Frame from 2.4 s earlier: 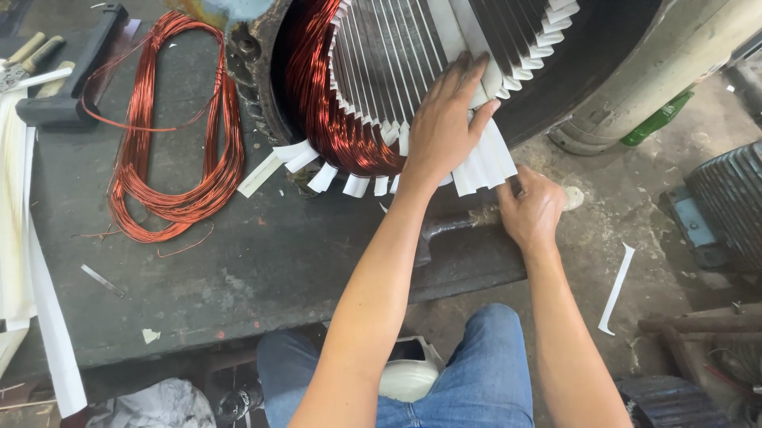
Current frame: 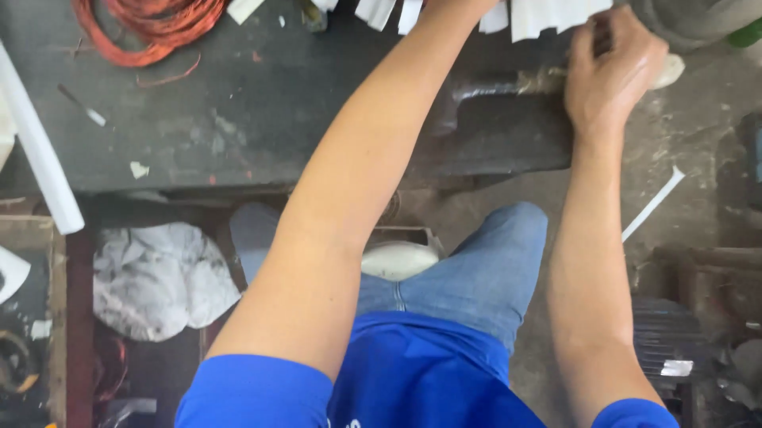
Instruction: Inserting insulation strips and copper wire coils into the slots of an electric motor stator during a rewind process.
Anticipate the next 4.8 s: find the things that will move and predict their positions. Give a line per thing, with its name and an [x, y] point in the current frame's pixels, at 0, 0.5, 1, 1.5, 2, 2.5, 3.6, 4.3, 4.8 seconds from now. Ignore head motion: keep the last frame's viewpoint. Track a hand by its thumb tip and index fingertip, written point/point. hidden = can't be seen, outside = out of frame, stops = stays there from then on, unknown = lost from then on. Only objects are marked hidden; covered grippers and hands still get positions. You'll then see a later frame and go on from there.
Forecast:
right hand: [585, 30]/[591, 47] [583, 21]/[590, 50] [576, 23]/[590, 40] [576, 18]/[594, 49] [575, 12]/[594, 47] [579, 20]/[596, 47] [581, 16]/[587, 29] [587, 17]/[592, 47] [587, 13]/[587, 34]

